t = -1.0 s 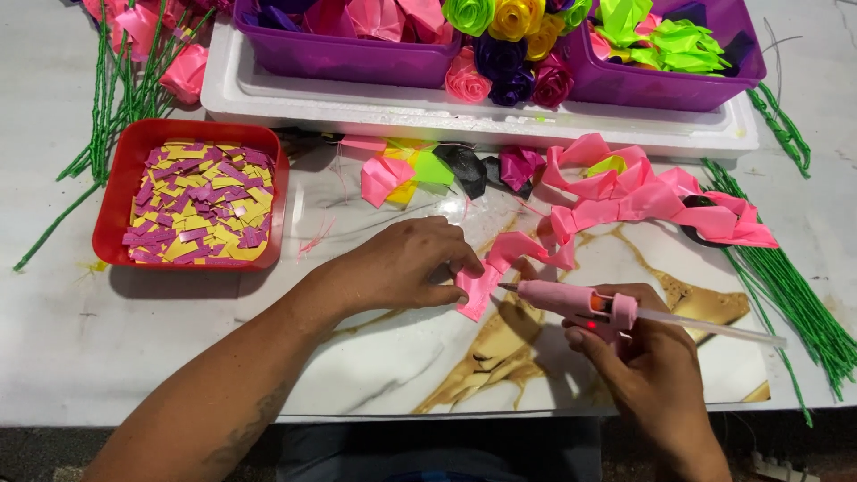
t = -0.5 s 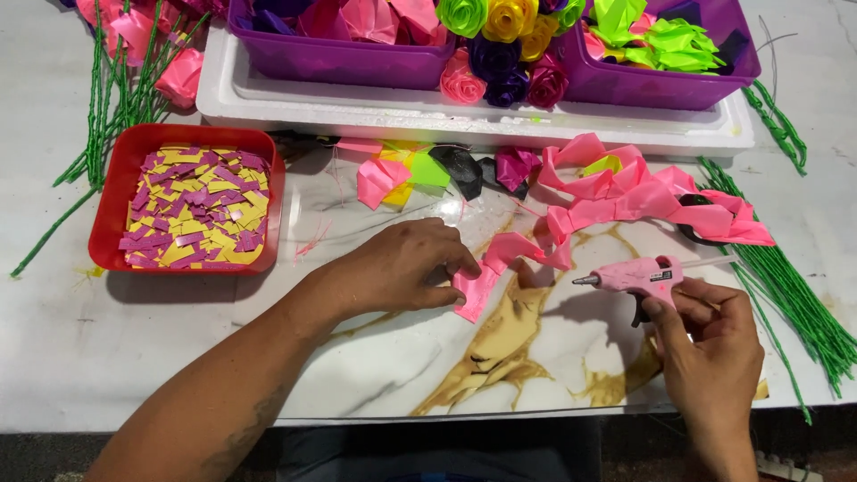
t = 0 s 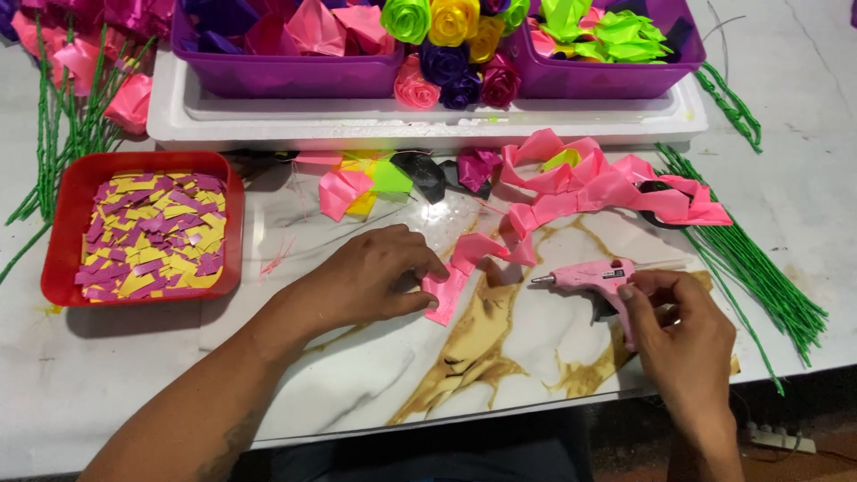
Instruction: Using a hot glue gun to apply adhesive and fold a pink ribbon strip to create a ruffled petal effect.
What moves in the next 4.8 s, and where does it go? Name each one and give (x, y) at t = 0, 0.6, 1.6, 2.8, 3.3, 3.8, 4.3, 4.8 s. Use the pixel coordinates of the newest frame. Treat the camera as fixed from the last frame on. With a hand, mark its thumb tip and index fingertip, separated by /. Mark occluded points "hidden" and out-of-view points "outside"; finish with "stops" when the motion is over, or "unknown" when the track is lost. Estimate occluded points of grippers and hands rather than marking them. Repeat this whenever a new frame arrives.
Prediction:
pink hot glue gun: (600, 277) (630, 265) stops
right hand: (630, 289)/(640, 286) (726, 265)/(723, 254) (687, 320)/(676, 326) (512, 349)/(505, 329) (494, 363)/(492, 336) (501, 368)/(488, 338) stops

